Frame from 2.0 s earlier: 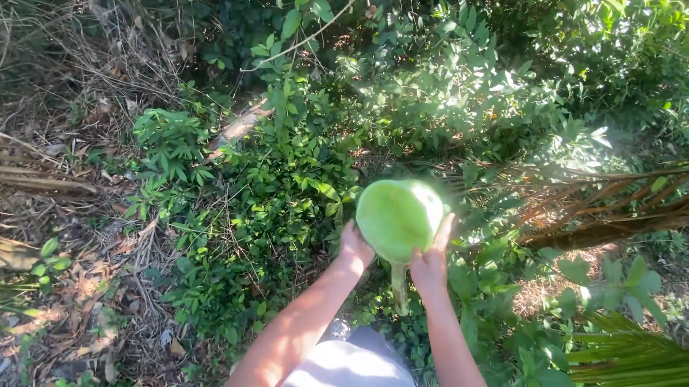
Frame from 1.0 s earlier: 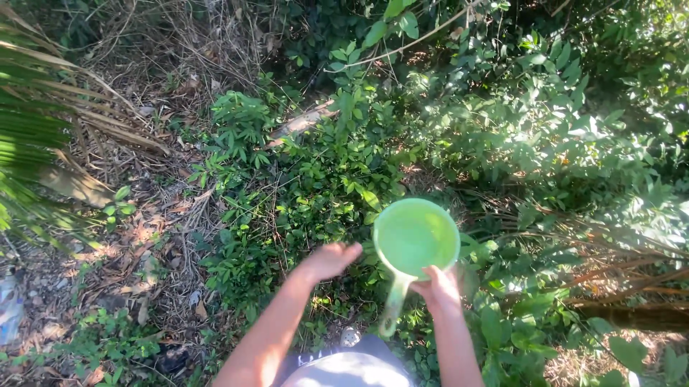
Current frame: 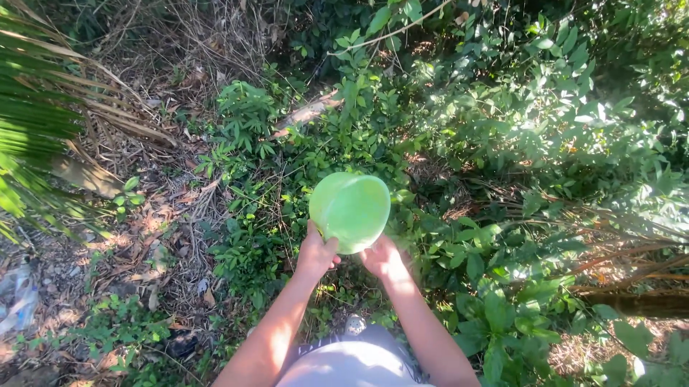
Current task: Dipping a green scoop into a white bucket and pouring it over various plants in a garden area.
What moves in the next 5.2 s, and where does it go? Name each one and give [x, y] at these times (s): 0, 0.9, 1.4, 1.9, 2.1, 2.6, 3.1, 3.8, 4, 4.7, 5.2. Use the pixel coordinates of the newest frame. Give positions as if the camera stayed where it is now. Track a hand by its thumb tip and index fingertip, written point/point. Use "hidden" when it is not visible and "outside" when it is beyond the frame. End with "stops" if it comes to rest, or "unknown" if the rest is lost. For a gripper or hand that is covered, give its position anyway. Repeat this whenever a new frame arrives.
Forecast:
green plastic scoop: [350, 213] [319, 223] [372, 234] [380, 224] [375, 221] [429, 223] [411, 242] [344, 215] [343, 211] [267, 218] [312, 231]
left hand: [335, 239]/[309, 218] [310, 248]/[313, 244] [360, 258]/[364, 257] [339, 229]/[370, 234] [332, 234]/[361, 232] [277, 168]/[282, 196] [334, 277]/[321, 264] [333, 259]/[321, 257] [329, 257]/[315, 253] [276, 254]/[277, 261] [312, 265]/[311, 271]
right hand: [378, 233]/[365, 222] [462, 208]/[488, 196] [390, 257]/[377, 243] [402, 242]/[435, 211] [400, 250]/[427, 211] [440, 246]/[460, 227] [420, 263]/[433, 239] [380, 241]/[359, 241] [369, 243]/[355, 241] [425, 232]/[437, 213] [390, 293]/[401, 269]

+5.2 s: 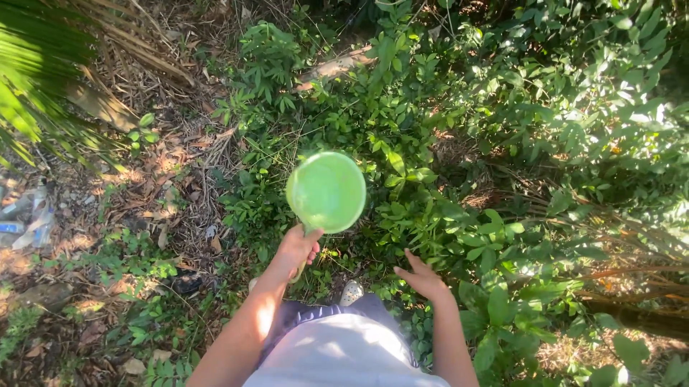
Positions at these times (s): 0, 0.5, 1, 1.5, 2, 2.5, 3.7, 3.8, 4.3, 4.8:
green plastic scoop: [325, 196] [306, 211] [209, 288] outside outside outside outside outside outside outside
left hand: [320, 231]/[319, 236] [307, 248]/[312, 259] [222, 321]/[242, 328] outside outside outside outside outside outside outside
right hand: [395, 269]/[410, 246] [323, 229]/[317, 221] [240, 287]/[232, 277] outside outside outside outside outside outside outside

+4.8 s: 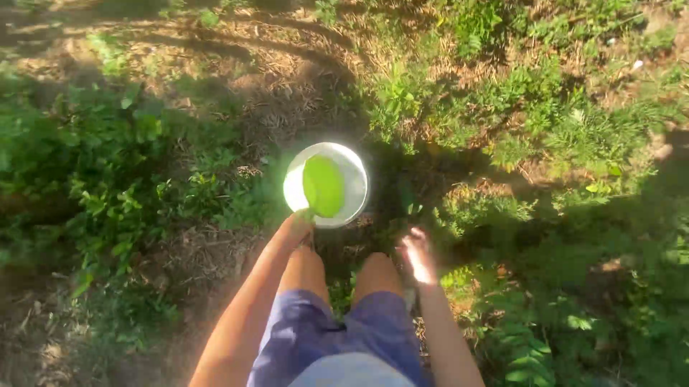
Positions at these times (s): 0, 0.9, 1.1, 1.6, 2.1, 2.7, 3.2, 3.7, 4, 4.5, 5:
green plastic scoop: [322, 188] [336, 194] [342, 195] [353, 185] [511, 341] outside outside outside outside outside outside
white plastic bucket: [326, 185] [332, 177] [335, 178] [357, 187] [357, 187] [357, 187] [357, 187] hidden hidden hidden hidden
left hand: [314, 222]/[318, 215] [329, 215]/[326, 202] [330, 205]/[328, 206] [314, 202]/[317, 191] [435, 323]/[451, 309] outside [676, 338]/[668, 330] outside outside outside outside
right hand: [408, 235]/[414, 222] [356, 216]/[373, 208] [356, 220]/[373, 206] [384, 270]/[388, 263] outside outside outside outside/[653, 378] outside outside outside

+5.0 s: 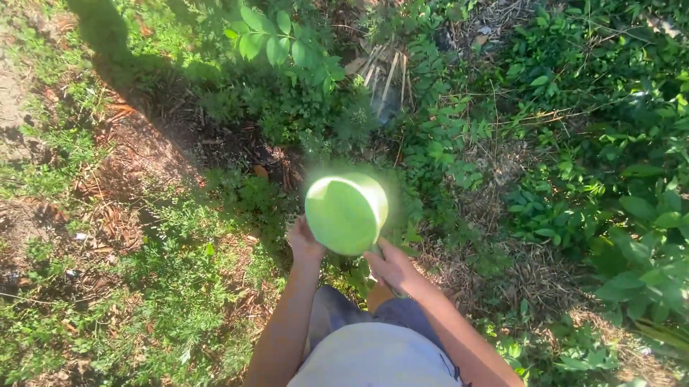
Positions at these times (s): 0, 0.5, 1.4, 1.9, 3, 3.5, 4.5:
green plastic scoop: [347, 215] [371, 191] [345, 207] [407, 216] [465, 111] [520, 99] [669, 36]
left hand: [299, 215]/[306, 213] [241, 196]/[238, 187] [362, 236]/[374, 232] [396, 245]/[397, 252] [465, 139]/[458, 143] [515, 123]/[513, 129] [664, 56]/[654, 64]
right hand: [364, 256]/[368, 252] [388, 237]/[383, 245] [359, 250]/[354, 257] [431, 244]/[422, 243] [591, 124]/[560, 128] [573, 121]/[547, 126] [644, 70]/[633, 61]

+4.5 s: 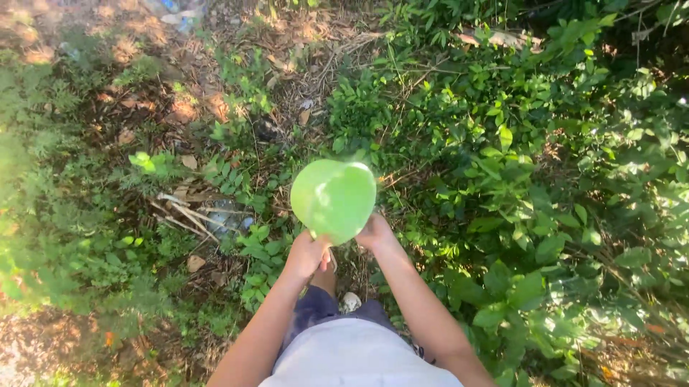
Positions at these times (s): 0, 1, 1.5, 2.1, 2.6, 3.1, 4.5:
green plastic scoop: [333, 202] [314, 104] [356, 77] [346, 53] [361, 73] [338, 77] [291, 64]
left hand: [328, 233]/[329, 236] [315, 129]/[319, 136] [340, 93]/[355, 109] [311, 86]/[320, 75] [266, 35]/[279, 41] [259, 102]/[257, 122] [296, 100]/[261, 98]
right hand: [363, 205]/[348, 199] [364, 119]/[368, 111] [375, 88]/[365, 86] [376, 68]/[385, 26] [385, 81]/[383, 66] [359, 90]/[348, 87] [318, 96]/[308, 97]

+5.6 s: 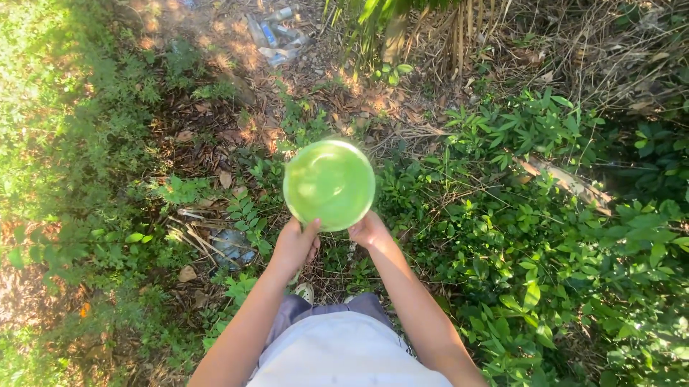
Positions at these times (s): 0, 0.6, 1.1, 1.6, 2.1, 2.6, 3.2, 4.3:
green plastic scoop: [328, 187] [321, 193] [354, 201] [373, 202] [363, 200] [331, 204] [298, 182] [152, 183]
left hand: [320, 222]/[316, 225] [315, 223]/[315, 233] [342, 228]/[340, 237] [358, 232]/[359, 239] [321, 206]/[340, 208] [296, 226]/[309, 214] [160, 180]/[161, 196] [143, 215]/[153, 212]
right hand: [354, 201]/[344, 200] [478, 201]/[483, 180] [414, 235]/[409, 226] [377, 228]/[365, 226] [385, 220]/[384, 203] [359, 219]/[379, 180] [310, 202]/[308, 189] [180, 189]/[176, 202]

